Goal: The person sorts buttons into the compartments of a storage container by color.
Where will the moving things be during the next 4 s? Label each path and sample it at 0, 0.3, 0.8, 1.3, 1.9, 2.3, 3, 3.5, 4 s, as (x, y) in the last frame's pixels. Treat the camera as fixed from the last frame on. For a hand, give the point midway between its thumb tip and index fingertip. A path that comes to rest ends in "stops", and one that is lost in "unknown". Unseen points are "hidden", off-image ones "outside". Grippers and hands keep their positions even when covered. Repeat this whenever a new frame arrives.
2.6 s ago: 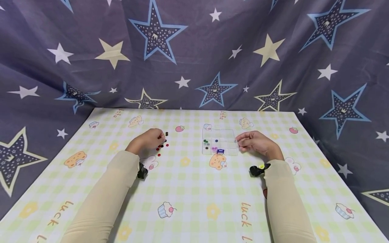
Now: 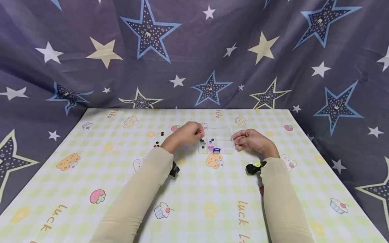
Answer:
blue button: (157, 142) (157, 142) (157, 142) (157, 142) (158, 142) (163, 141) (182, 137) (196, 136) (208, 136)
left hand: (198, 135) (183, 133) (158, 138) (152, 142) (152, 142) (156, 141) (176, 136) (190, 134) (201, 135)

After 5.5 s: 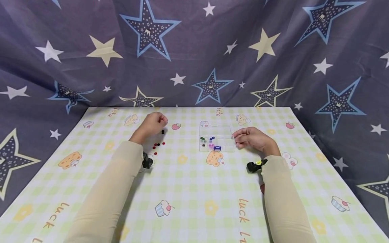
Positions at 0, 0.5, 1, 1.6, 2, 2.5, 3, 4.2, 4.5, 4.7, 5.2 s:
dark brown button: (163, 131) (163, 131) (163, 130) (164, 130) (163, 130) (177, 127) (194, 128) (217, 139) (209, 140) (205, 140) (204, 145)
left hand: (163, 122) (157, 128) (157, 130) (158, 131) (158, 130) (170, 127) (187, 128) (210, 139) (203, 139) (199, 139) (193, 136)

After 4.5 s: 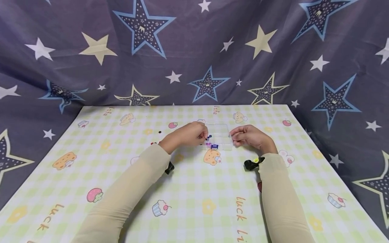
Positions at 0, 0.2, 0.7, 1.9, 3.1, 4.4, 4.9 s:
dark brown button: (160, 132) (160, 132) (160, 132) (160, 132) (160, 132) (168, 134) (178, 133)
left hand: (200, 138) (196, 138) (189, 135) (155, 131) (155, 133) (163, 135) (172, 133)

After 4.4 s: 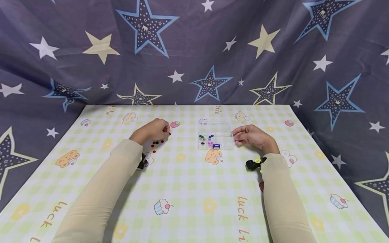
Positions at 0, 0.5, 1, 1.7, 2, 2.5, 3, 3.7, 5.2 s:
dark brown button: (170, 134) (180, 132) (194, 134) (200, 143) stops
dark brown button: (157, 142) (157, 142) (157, 142) (157, 142) (157, 142) (157, 142) (157, 142) (158, 143) (184, 137)
left hand: (165, 135) (174, 133) (187, 134) (190, 137) (180, 136) (160, 138) (152, 142) (153, 143) (177, 137)

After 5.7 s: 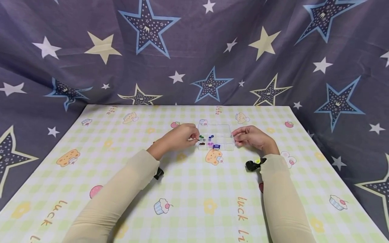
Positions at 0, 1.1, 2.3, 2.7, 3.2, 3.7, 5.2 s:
red button: hidden hidden (164, 141) (163, 142) (170, 139) (191, 139) (217, 139)
left hand: (192, 140) (173, 136) (159, 142) (157, 143) (165, 140) (184, 139) (211, 137)

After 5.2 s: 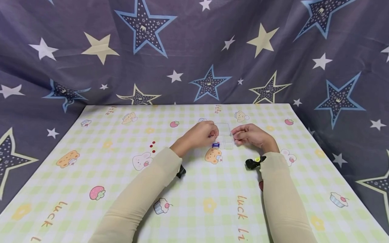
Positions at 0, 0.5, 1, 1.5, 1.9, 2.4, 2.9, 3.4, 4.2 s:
red button: (154, 142) (154, 142) (154, 142) (154, 142) (154, 142) (154, 142) (154, 143) (154, 143) (167, 136)
left hand: (210, 136) (189, 133) (165, 135) (147, 139) (148, 140) (149, 142) (150, 143) (149, 143) (161, 137)

